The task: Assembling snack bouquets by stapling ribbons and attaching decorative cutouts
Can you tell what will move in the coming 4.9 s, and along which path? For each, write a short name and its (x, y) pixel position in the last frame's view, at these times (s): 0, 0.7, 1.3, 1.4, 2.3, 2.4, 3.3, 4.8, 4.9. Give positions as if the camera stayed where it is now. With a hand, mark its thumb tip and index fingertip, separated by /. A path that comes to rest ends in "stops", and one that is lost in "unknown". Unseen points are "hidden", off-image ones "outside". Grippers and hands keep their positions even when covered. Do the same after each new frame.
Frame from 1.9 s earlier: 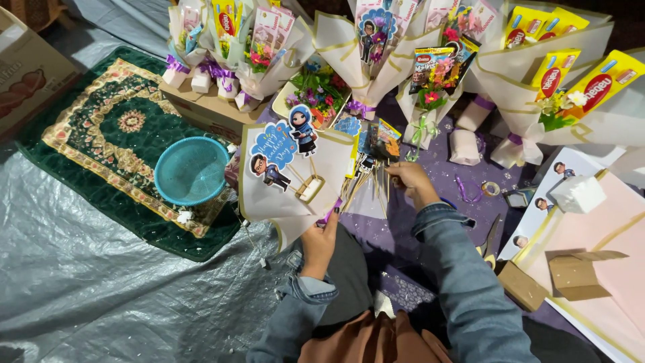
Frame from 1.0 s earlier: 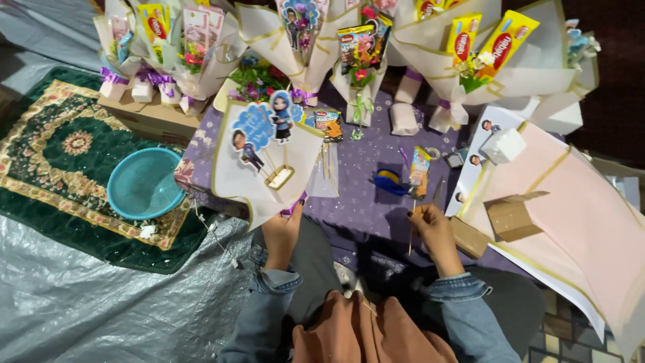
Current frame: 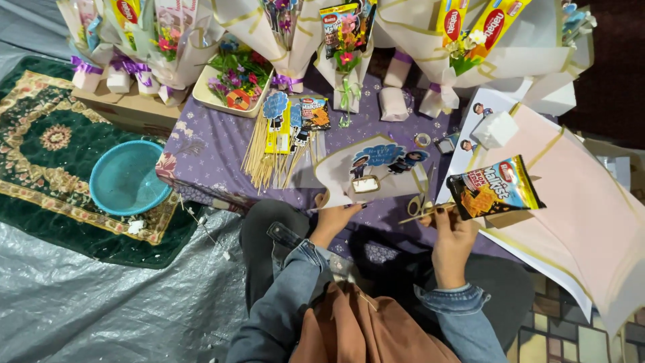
Malkist cracker packet on a skewer: (494, 188) (424, 159) (387, 165) (385, 164) (371, 165) (370, 166) (377, 161) (371, 164) (370, 166)
right hand: (440, 208)/(439, 207) (391, 181)/(392, 183) (383, 179)/(380, 177) (382, 179)/(379, 178) (364, 177)/(370, 179) (363, 177)/(368, 179) (368, 174)/(375, 179) (361, 179)/(371, 187) (362, 181)/(373, 188)

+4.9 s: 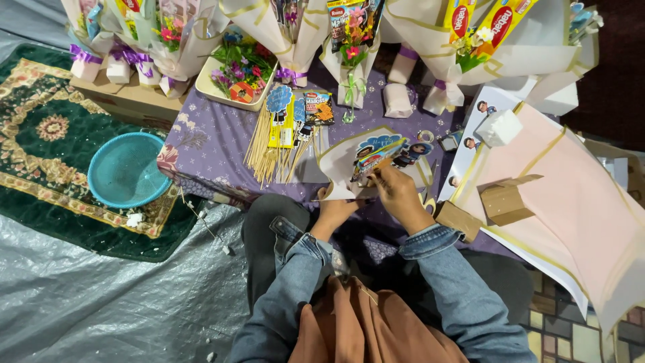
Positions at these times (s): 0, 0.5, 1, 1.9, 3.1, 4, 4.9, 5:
white paper bouquet with cartoon cutouts: (364, 167) (364, 165) (363, 166) (370, 162) (262, 136) (236, 142) (285, 148) (300, 148)
Malkist cracker packet on a skewer: (377, 160) (381, 162) (375, 165) (367, 172) (236, 141) (218, 142) (284, 151) (296, 152)
Malkist cracker packet on a skewer: (319, 108) (319, 108) (319, 108) (319, 108) (319, 108) (319, 108) (370, 117) (389, 121)
left hand: (370, 201)/(349, 189) (366, 197)/(354, 190) (369, 201)/(352, 188) (364, 200)/(352, 184) (304, 182)/(278, 164) (277, 176)/(265, 174) (303, 190)/(275, 175) (316, 193)/(292, 173)
right hand: (368, 175)/(379, 183) (371, 173)/(375, 178) (369, 179)/(375, 187) (369, 180)/(373, 183) (375, 161)/(372, 165) (324, 136)/(328, 138) (371, 171)/(373, 170) (386, 177)/(386, 176)

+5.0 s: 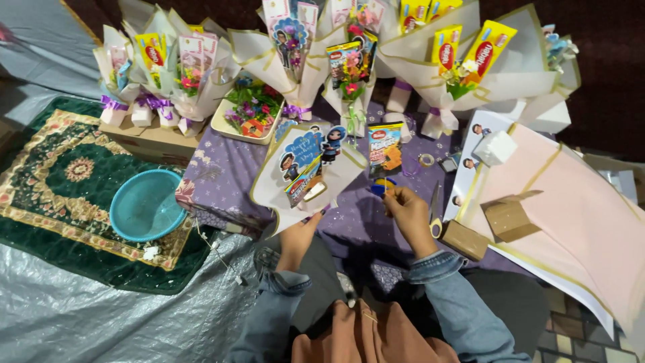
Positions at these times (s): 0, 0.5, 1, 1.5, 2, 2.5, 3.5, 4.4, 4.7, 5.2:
white paper bouquet with cartoon cutouts: (306, 176) (361, 177) (379, 183) (379, 185) (378, 188) stops
Malkist cracker packet on a skewer: (303, 180) (354, 172) (372, 183) (377, 190) stops
Malkist cracker packet on a skewer: (385, 148) (464, 174) (492, 183) (462, 175) (450, 169) (434, 165) (432, 169) (429, 178) stops
left hand: (323, 217)/(300, 200) (377, 217)/(356, 202) (383, 218)/(366, 200) stops
right hand: (386, 199)/(386, 197) (438, 217)/(440, 217) (439, 209)/(444, 210) (418, 191)/(422, 202) (409, 186)/(413, 205) (405, 188)/(413, 206) (400, 191)/(410, 205) (399, 196)/(404, 203) (413, 196)/(432, 190) (410, 196)/(418, 192)

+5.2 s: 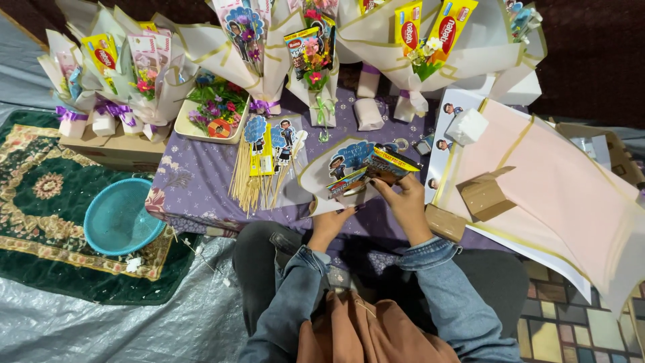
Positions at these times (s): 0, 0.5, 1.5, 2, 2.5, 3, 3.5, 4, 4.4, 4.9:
white paper bouquet with cartoon cutouts: (349, 178) (348, 178) (350, 179) (351, 176) (351, 175) (347, 164) (293, 146) (227, 157) (223, 161) (172, 195)
Malkist cracker packet on a skewer: (347, 183) (347, 185) (348, 185) (348, 183) (345, 182) (342, 155) (273, 120) (194, 142) (200, 159) (136, 205)
Malkist cracker packet on a skewer: (391, 166) (392, 168) (391, 172) (389, 172) (383, 174) (378, 152) (306, 115) (228, 121) (233, 134) (149, 166)
left hand: (353, 209)/(335, 193) (354, 211)/(336, 192) (354, 210)/(335, 191) (354, 209)/(335, 191) (355, 210)/(336, 192) (349, 213)/(332, 196) (309, 200)/(297, 185) (267, 195)/(255, 185) (267, 197)/(252, 185) (231, 198)/(230, 197)
right hand: (374, 183)/(382, 178) (376, 185)/(382, 180) (375, 182)/(380, 181) (374, 182)/(378, 182) (371, 187)/(376, 184) (421, 182)/(413, 184) (389, 202)/(392, 216) (351, 220)/(361, 223) (340, 225)/(350, 228) (333, 222)/(343, 224)

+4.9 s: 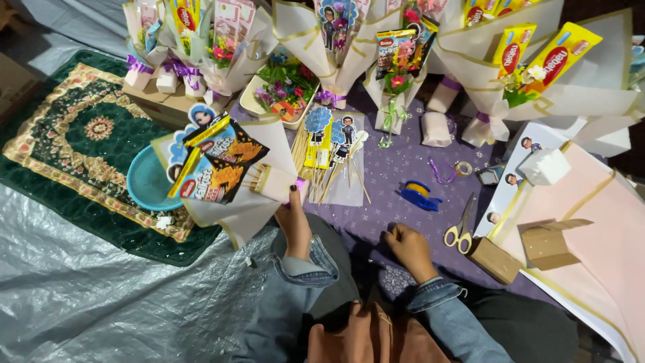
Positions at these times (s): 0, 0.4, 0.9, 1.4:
white paper bouquet with cartoon cutouts: (242, 175) (237, 181) (237, 186) (237, 188)
Malkist cracker packet on a skewer: (209, 178) (212, 188) (211, 195) (211, 201)
Malkist cracker packet on a skewer: (229, 143) (230, 149) (226, 157) (225, 162)
left hand: (297, 192)/(293, 189) (299, 194)/(296, 192) (296, 194)/(305, 207) (294, 193)/(300, 195)
right hand: (387, 238)/(396, 243) (359, 198)/(368, 202) (322, 124)/(318, 119) (307, 102)/(312, 98)

